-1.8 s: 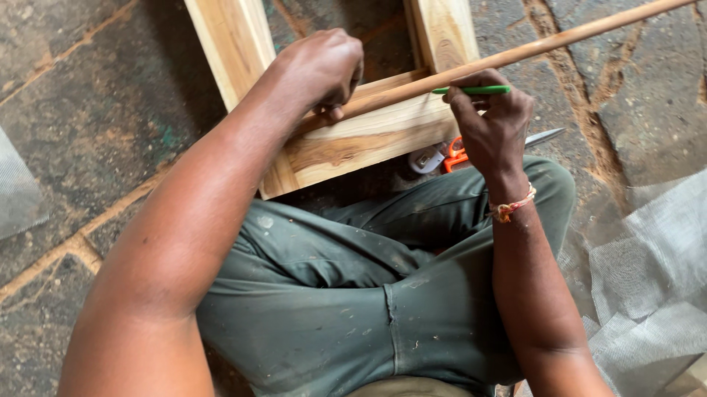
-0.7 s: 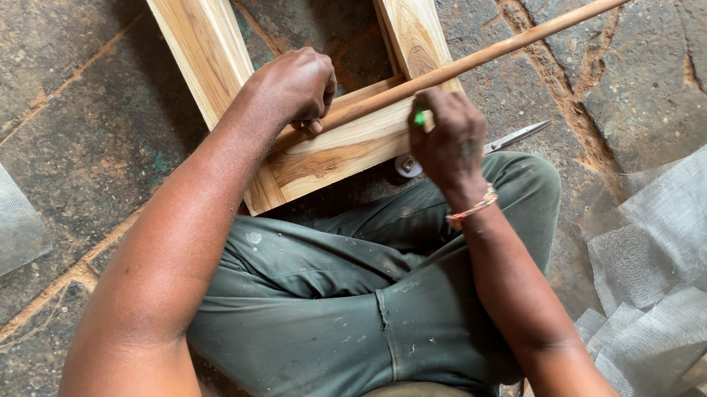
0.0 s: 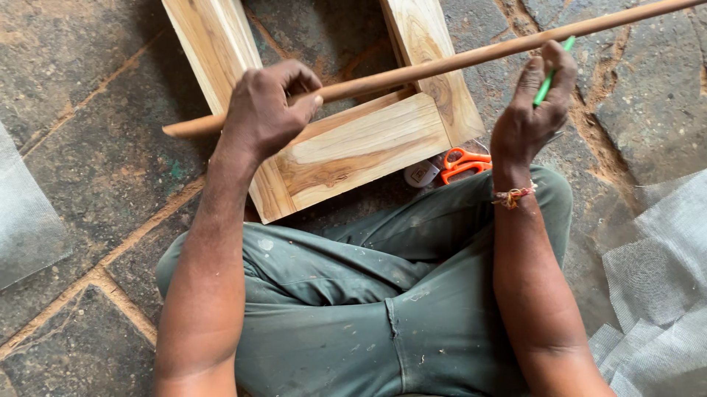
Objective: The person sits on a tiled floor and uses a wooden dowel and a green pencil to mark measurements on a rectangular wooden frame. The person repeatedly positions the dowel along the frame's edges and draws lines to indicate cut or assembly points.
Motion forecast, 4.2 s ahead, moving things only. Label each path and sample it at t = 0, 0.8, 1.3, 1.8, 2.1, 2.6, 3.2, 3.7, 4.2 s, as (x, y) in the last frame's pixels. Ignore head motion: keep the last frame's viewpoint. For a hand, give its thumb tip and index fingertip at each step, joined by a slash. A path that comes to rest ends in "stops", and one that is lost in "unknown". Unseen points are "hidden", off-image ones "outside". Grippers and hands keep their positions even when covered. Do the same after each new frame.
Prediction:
long wooden dowel: (464, 60) outside outside outside outside outside outside outside outside
green pencil: (553, 72) (486, 74) (475, 75) outside outside outside outside outside outside
left hand: (315, 103)/(314, 96) outside outside outside outside outside outside outside outside
right hand: (536, 66)/(546, 47) (471, 70)/(469, 54) (448, 76)/(455, 58) outside outside outside outside outside outside

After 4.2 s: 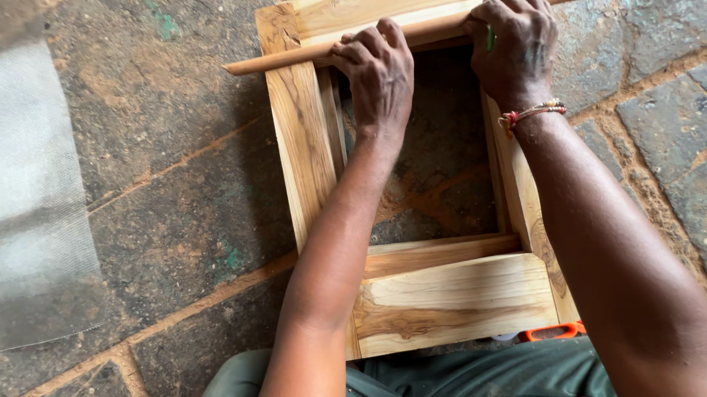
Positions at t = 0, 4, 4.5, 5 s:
long wooden dowel: (458, 21) (491, 7) (501, 3) outside
green pencil: (490, 33) (302, 13) hidden hidden
left hand: (377, 47)/(367, 31) (392, 56)/(381, 46) (378, 37)/(374, 42) (375, 40)/(368, 39)
right hand: (479, 24)/(477, 26) (279, 11)/(285, 10) unknown

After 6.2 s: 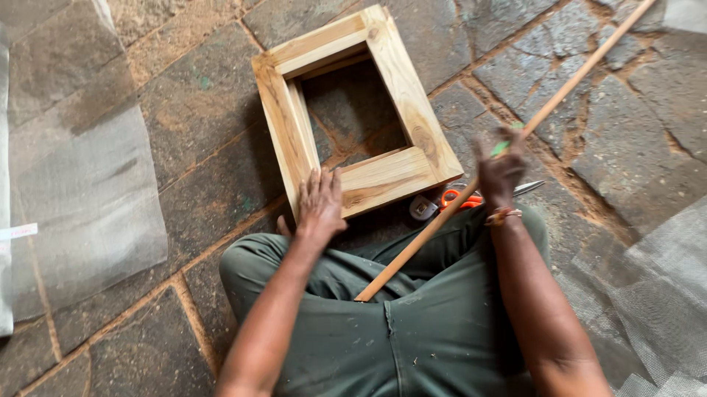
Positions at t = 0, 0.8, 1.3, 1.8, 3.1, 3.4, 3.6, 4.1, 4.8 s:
long wooden dowel: (528, 130) (514, 136) stops
green pencil: (505, 143) (443, 139) (452, 137) hidden outside outside outside outside outside
rectangular wooden frame with dark grain: (353, 112) (347, 110) (347, 107) (344, 114) (406, 91) stops
left hand: (346, 224)/(336, 166) (340, 218)/(331, 160) (346, 213)/(338, 160) (339, 211)/(335, 165) unknown
right hand: (472, 136)/(501, 128) (444, 176)/(436, 148) (444, 177)/(440, 150) (434, 176)/(450, 144) outside outside outside outside outside

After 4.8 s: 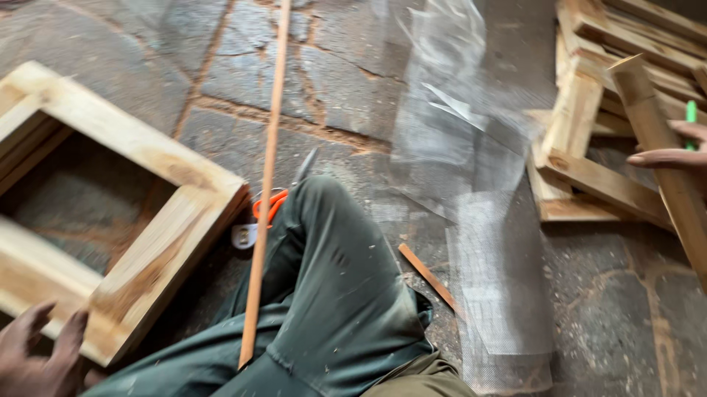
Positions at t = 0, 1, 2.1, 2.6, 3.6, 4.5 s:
long wooden dowel: (272, 143) (272, 143) (264, 101) (131, 110) outside outside
green pencil: (690, 124) hidden (302, 146) (289, 143) (280, 145) (129, 251)
pale rectangular wooden frame: (674, 176) (73, 100) (84, 196) stops
left hand: (83, 318)/(52, 315) outside/(12, 333) (270, 272)/(260, 269) (211, 274)/(201, 272) (99, 304)/(104, 309) (53, 253)/(38, 267)
right hand: (634, 165)/(627, 152) (163, 212)/(91, 166) (264, 155)/(278, 140) (260, 142)/(271, 123) (247, 164)/(257, 135) (115, 294)/(96, 263)

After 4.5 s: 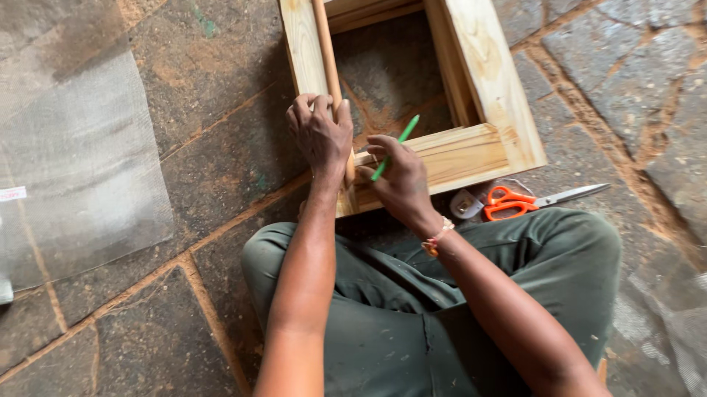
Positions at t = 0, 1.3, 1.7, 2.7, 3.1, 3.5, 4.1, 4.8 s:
long wooden dowel: (323, 28) (325, 3) (325, 7) (317, 18) (316, 12) (315, 36) (327, 68) (342, 75)
green pencil: (395, 148) (366, 167) (365, 168) (365, 170) (365, 170) (368, 168) (396, 155) (364, 154)
left hand: (344, 102)/(330, 104) (328, 105)/(325, 103) (331, 106)/(327, 105) (333, 97)/(328, 101) (332, 99)/(330, 105) (340, 125)/(316, 96) (361, 106)/(297, 81) (372, 98)/(325, 79)
right hand: (362, 169)/(372, 138) (341, 180)/(346, 165) (341, 182)/(345, 167) (343, 181)/(345, 171) (342, 182)/(345, 170) (344, 180)/(348, 172) (379, 149)/(372, 135) (350, 158)/(355, 163)

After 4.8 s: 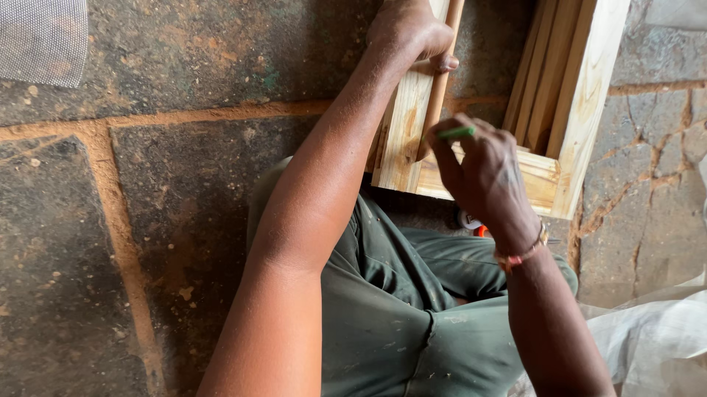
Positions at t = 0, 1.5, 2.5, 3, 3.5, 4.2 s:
long wooden dowel: (454, 13) outside outside outside outside outside
green pencil: (455, 132) (534, 59) outside outside outside (534, 22)
left hand: (442, 57)/outside (433, 44)/outside (443, 72)/outside (443, 75)/outside (446, 66)/outside (439, 54)/(441, 18)
right hand: (435, 127)/(435, 135) (495, 54)/(489, 64) outside outside outside/(464, 9) (500, 17)/(492, 28)

